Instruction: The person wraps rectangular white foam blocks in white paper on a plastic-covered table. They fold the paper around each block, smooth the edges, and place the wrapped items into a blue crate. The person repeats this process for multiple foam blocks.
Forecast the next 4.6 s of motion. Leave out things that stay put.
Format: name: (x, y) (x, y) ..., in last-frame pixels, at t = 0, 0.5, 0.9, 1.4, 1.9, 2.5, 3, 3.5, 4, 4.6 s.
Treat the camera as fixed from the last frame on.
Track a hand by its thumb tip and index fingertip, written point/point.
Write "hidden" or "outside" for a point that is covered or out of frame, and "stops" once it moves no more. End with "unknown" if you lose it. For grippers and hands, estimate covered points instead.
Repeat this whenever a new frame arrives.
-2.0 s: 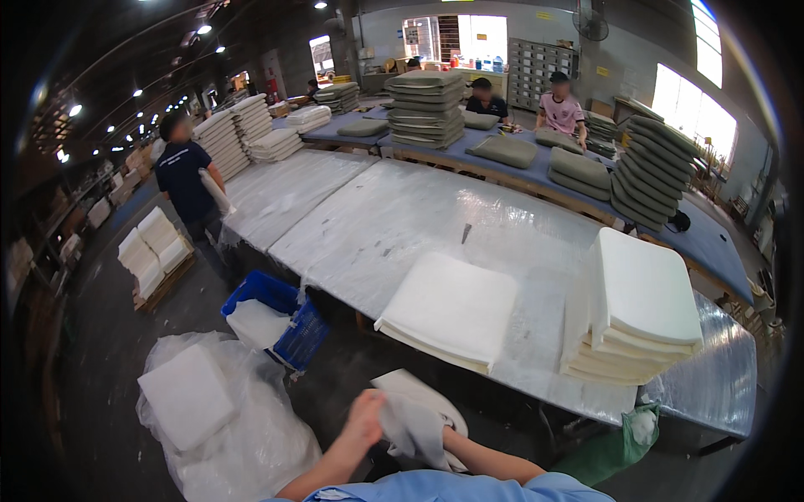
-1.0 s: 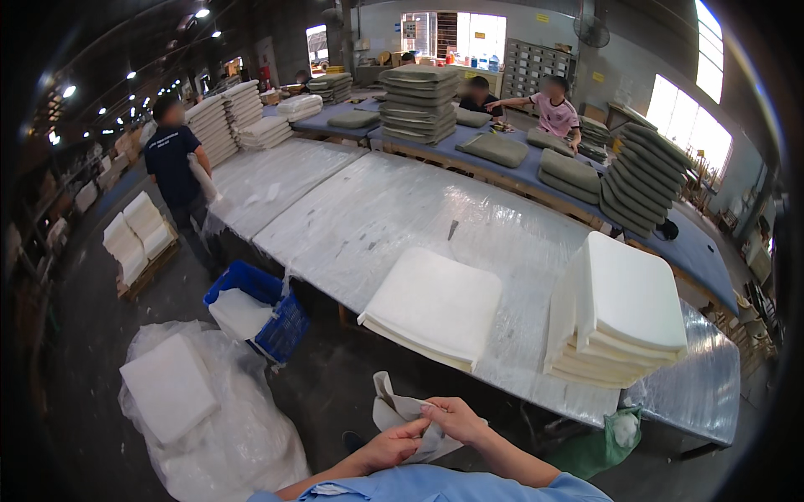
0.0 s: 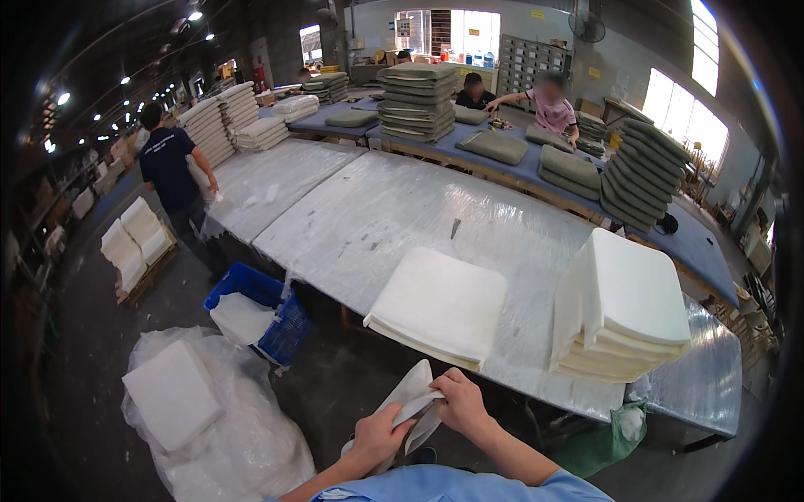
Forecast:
light grey fabric cushion cover: (408, 412) (400, 411) (377, 430) (378, 439) (376, 443) (364, 445) (358, 447) (253, 332) (380, 460) (373, 421)
left hand: (407, 420)/(406, 410) (343, 428)/(338, 425) (299, 442)/(289, 434) (315, 467)/(314, 459) (307, 468)/(303, 461) (289, 455)/(285, 450) (279, 459)/(279, 452) (126, 366)/(128, 350) (254, 448)/(258, 436) (272, 413)/(279, 411)
right hand: (438, 397)/(433, 386) (434, 393)/(426, 379) (447, 387)/(446, 379) (426, 406)/(421, 400) (426, 414)/(416, 398) (441, 416)/(429, 401) (424, 408)/(408, 401) (352, 275)/(307, 258) (427, 443)/(416, 443) (465, 406)/(458, 403)

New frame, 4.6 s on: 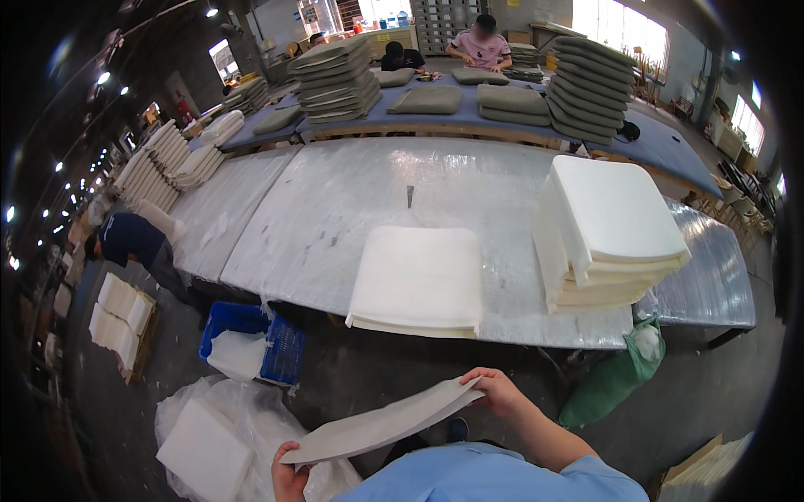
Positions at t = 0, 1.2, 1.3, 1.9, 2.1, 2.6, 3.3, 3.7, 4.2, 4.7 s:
light grey fabric cushion cover: (383, 424) (508, 316) (508, 311) (511, 289) stops
white foam cushion block: (416, 279) (416, 279) (416, 279) (416, 279) (416, 279) (416, 282) (422, 292) (407, 275) (395, 248) (384, 264)
left hand: (288, 446)/(294, 442) (418, 299)/(427, 296) (423, 293)/(432, 291) (432, 286)/(434, 288) (383, 274)/(387, 279) (354, 264)/(356, 267) (364, 264)/(369, 274) (343, 253)/(354, 260) (316, 236)/(326, 234) (289, 233)/(312, 234)
right hand: (467, 383)/(459, 382) (583, 298)/(596, 286) (574, 288)/(592, 278) (506, 254)/(517, 245) (478, 246)/(482, 241) (453, 282)/(459, 280) (490, 264)/(490, 278) (483, 242)/(475, 259) (499, 233)/(480, 229) (495, 247)/(472, 248)

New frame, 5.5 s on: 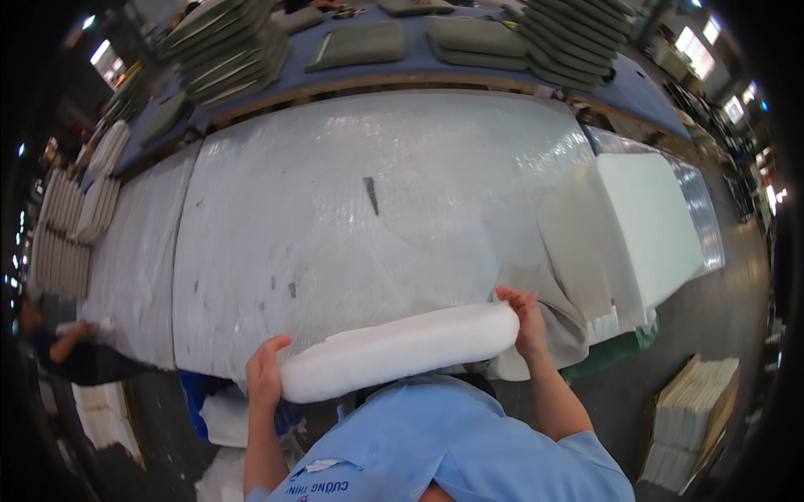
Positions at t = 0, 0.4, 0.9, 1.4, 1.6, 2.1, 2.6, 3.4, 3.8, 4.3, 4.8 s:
light grey fabric cushion cover: (544, 320) (544, 320) (544, 320) (544, 320) (544, 320) (544, 320) (544, 320) (544, 320) (542, 316) (542, 332) (579, 289)
white foam cushion block: (400, 353) (409, 358) (396, 358) (378, 356) (375, 352) (379, 356) (384, 350) (393, 340) (399, 349) (384, 356) (389, 363)
left hand: (273, 347)/(289, 343) (321, 365)/(324, 358) (262, 355)/(299, 346) (248, 328)/(286, 335) (235, 328)/(272, 327) (234, 337)/(268, 327) (395, 375)/(393, 322) (393, 360)/(397, 312) (400, 374)/(403, 327) (412, 372)/(423, 334) (408, 391)/(426, 353)
right hand: (531, 290)/(500, 290) (481, 323)/(471, 322) (499, 294)/(464, 300) (489, 304)/(453, 318) (491, 301)/(456, 308) (492, 311)/(456, 312) (494, 292)/(450, 290) (472, 280)/(455, 276) (495, 314)/(498, 322) (547, 299)/(550, 287) (611, 277)/(606, 270)

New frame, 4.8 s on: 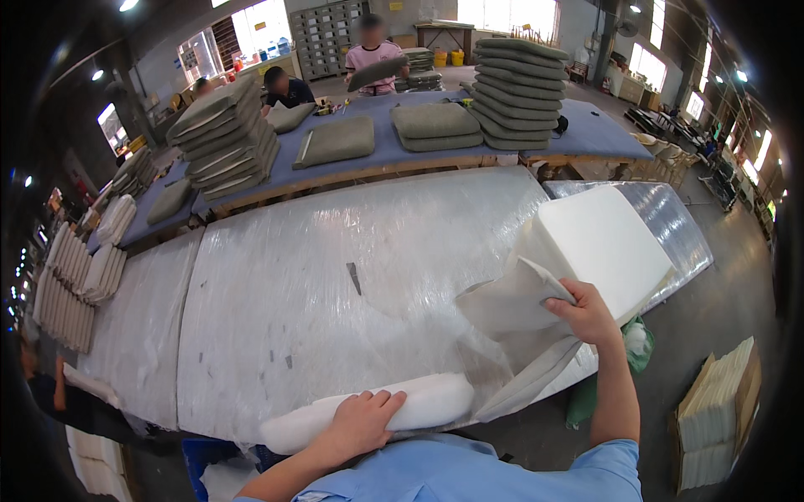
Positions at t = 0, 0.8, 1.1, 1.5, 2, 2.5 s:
light grey fabric cushion cover: (521, 320) (468, 331) (462, 334) (457, 335) (431, 313) (490, 299)
left hand: (388, 432)/(400, 397) (430, 318)/(421, 289) (431, 321)/(427, 301) (442, 314)/(444, 305) (422, 272)/(430, 280) (337, 282)/(361, 278)
right hand: (549, 302)/(546, 299) (475, 291)/(475, 307) (469, 295)/(470, 312) (461, 293)/(462, 307) (491, 322)/(488, 308) (627, 253)/(625, 241)

